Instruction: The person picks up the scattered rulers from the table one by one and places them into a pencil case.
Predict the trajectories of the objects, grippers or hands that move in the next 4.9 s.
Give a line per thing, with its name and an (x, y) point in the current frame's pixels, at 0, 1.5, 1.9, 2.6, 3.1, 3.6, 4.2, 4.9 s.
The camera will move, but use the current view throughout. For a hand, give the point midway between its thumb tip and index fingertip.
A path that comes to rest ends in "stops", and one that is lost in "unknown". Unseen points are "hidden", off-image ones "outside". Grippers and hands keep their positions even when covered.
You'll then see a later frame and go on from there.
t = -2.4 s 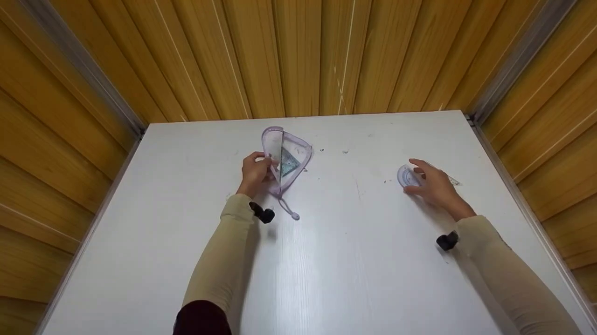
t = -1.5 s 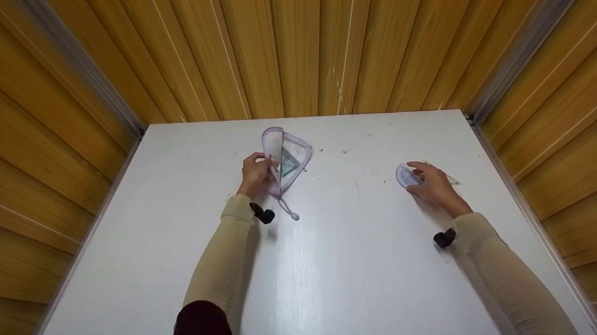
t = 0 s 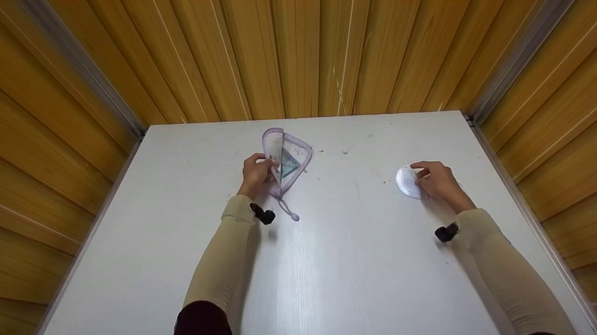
translucent blue protractor: (408, 181) (407, 170) (407, 167) (399, 160) (387, 152) (369, 146) (353, 142) (339, 139)
right hand: (419, 178) (421, 163) (420, 161) (412, 156) (398, 148) (381, 142) (366, 138) (350, 134)

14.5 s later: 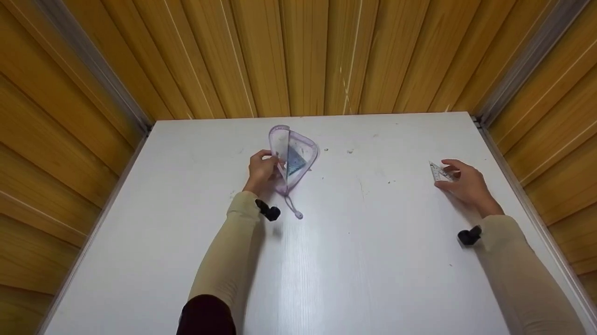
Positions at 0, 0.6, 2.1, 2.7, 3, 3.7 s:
clear triangle ruler: (442, 175) (441, 173) (436, 170) (432, 163) (428, 160) (420, 154)
right hand: (443, 175) (442, 173) (447, 158) (443, 153) (440, 149) (432, 144)

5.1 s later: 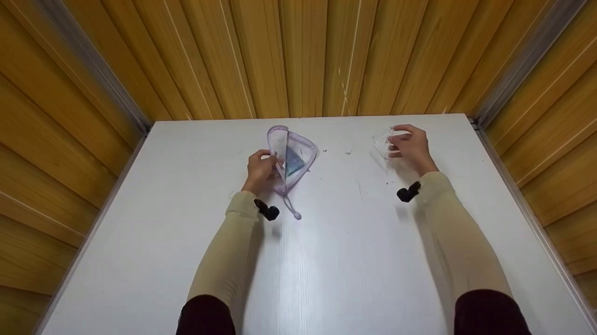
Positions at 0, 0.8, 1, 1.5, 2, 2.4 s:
clear triangle ruler: (384, 143) (362, 145) (356, 145) (343, 146) (330, 146) (319, 146)
right hand: (396, 136) (373, 136) (368, 136) (354, 137) (341, 138) (329, 138)

